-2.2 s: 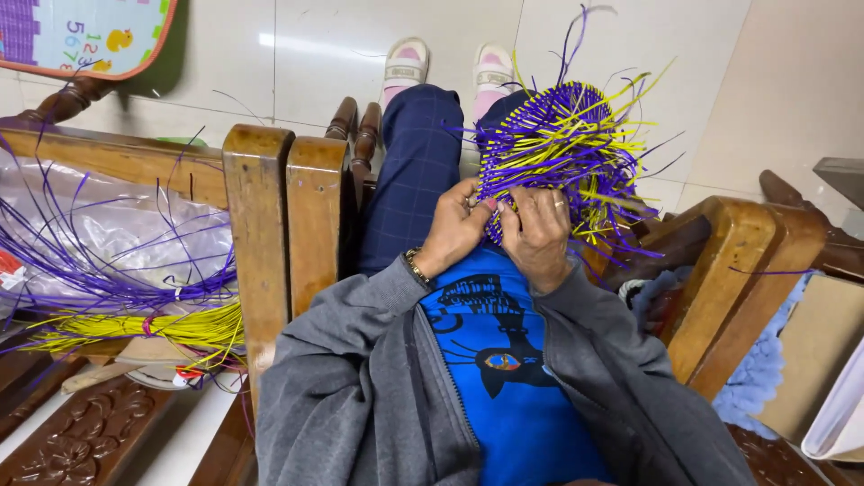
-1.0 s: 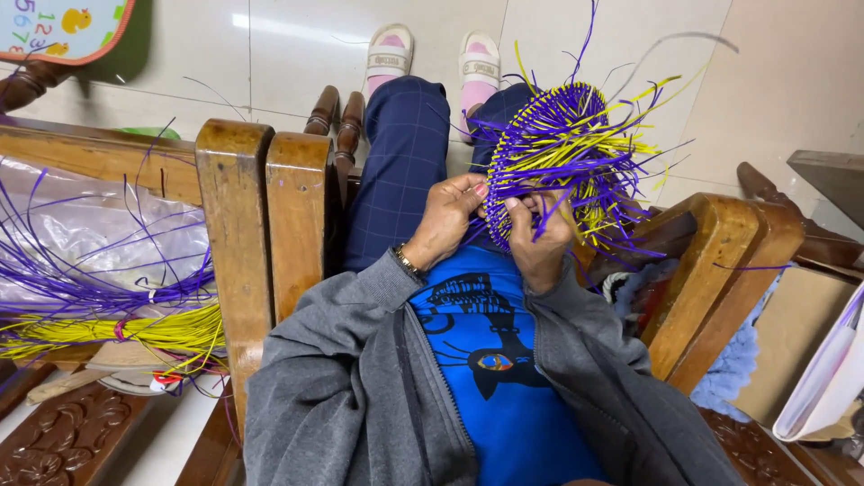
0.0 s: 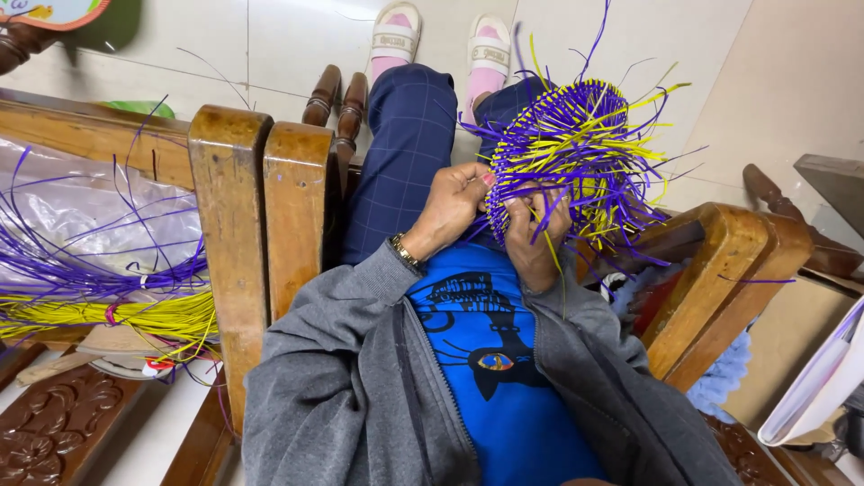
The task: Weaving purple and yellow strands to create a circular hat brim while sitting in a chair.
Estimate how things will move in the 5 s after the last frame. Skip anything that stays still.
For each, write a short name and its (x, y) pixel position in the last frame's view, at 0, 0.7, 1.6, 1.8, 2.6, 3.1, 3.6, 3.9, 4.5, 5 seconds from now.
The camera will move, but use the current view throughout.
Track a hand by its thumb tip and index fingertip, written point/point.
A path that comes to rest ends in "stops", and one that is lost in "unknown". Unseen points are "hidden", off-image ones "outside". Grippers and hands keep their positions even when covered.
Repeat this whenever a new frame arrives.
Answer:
purple and yellow woven hat: (563, 159) (564, 161) (565, 158) (564, 163) (563, 177) (563, 137) (549, 119) (555, 120) (559, 103) (577, 104)
left hand: (491, 176)/(500, 181) (495, 180)/(502, 184) (490, 179)/(497, 186) (488, 174)/(493, 181) (507, 201)/(512, 180) (481, 147)/(484, 134) (449, 115)/(458, 107) (446, 112)/(449, 123) (448, 104)/(452, 105) (450, 115)/(457, 119)
right hand: (514, 194)/(519, 204) (530, 193)/(528, 200) (523, 186)/(518, 188) (525, 186)/(519, 190) (649, 182)/(655, 179) (632, 152)/(640, 138) (707, 168)/(690, 113) (585, 199)/(629, 149) (601, 181)/(628, 145) (656, 159)/(651, 151)

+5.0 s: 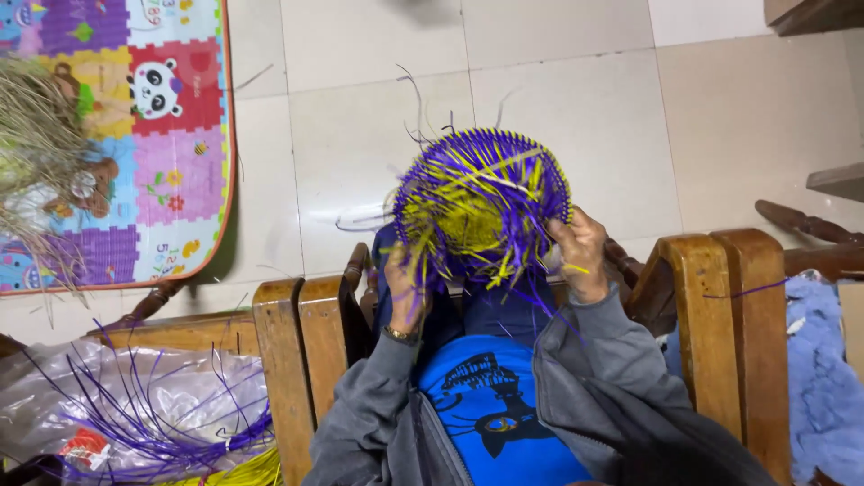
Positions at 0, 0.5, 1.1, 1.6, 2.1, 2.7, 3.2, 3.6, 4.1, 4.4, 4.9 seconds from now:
purple and yellow woven hat: (482, 203) (527, 245) (530, 242) (528, 254) (510, 263) (477, 258) (478, 246) (472, 242) (473, 250) (478, 248) (478, 245)
left hand: (409, 237)/(414, 238) (446, 250)/(453, 246) (464, 248)/(459, 239) (461, 253)/(470, 255) (449, 238)/(429, 223) (418, 249)/(411, 261) (407, 237)/(416, 243) (402, 236)/(402, 238) (415, 218)/(412, 210) (420, 213)/(420, 204) (413, 225)/(417, 221)
right hand: (547, 216)/(544, 213) (585, 224)/(583, 228) (592, 210)/(590, 217) (572, 220)/(573, 216) (575, 237)/(574, 236) (524, 218)/(522, 217) (461, 272)/(462, 216) (452, 265)/(441, 220) (452, 268)/(439, 225) (454, 267)/(443, 224) (456, 263)/(446, 223)

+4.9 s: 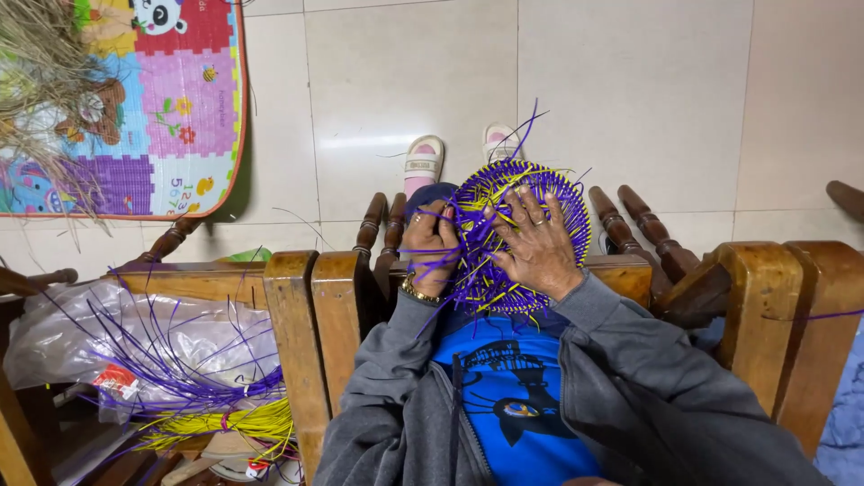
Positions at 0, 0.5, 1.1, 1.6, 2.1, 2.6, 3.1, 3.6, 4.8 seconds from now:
purple and yellow woven hat: (517, 236) (512, 233) (504, 231) (506, 230) (507, 232) (512, 240) (509, 233) (505, 239) (499, 239)
left hand: (445, 207)/(450, 203) (448, 205)/(445, 201) (424, 198)/(438, 194) (434, 222)/(432, 217) (442, 219)/(436, 218) (445, 232)/(438, 232) (443, 234)/(428, 223) (471, 321)/(477, 321) (485, 293)/(483, 297)
right hand: (489, 251)/(483, 209) (489, 252)/(489, 214) (484, 253)/(487, 212) (486, 248)/(486, 211) (495, 244)/(488, 204) (495, 252)/(492, 221) (487, 252)/(484, 211) (487, 255)/(486, 215) (564, 243)/(580, 202)

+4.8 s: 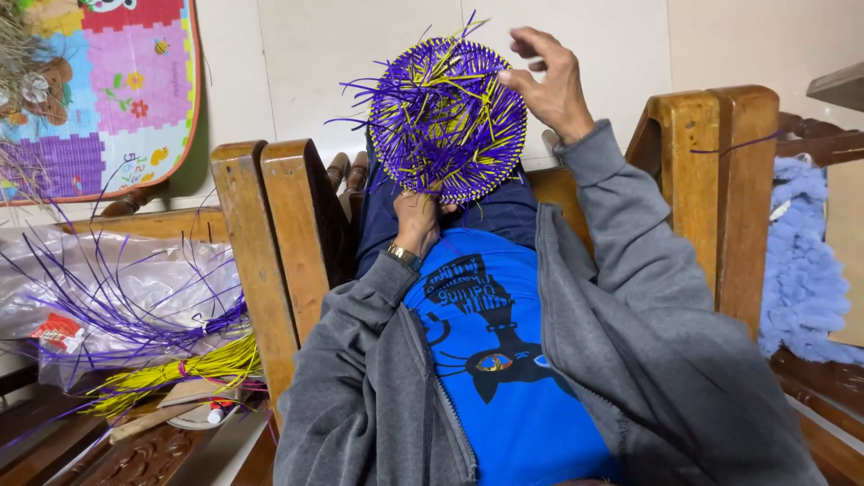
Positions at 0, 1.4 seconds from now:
purple and yellow woven hat: (447, 119) (429, 101)
left hand: (440, 179)/(439, 185) (430, 204)/(408, 181)
right hand: (499, 75)/(508, 32) (502, 121)/(507, 119)

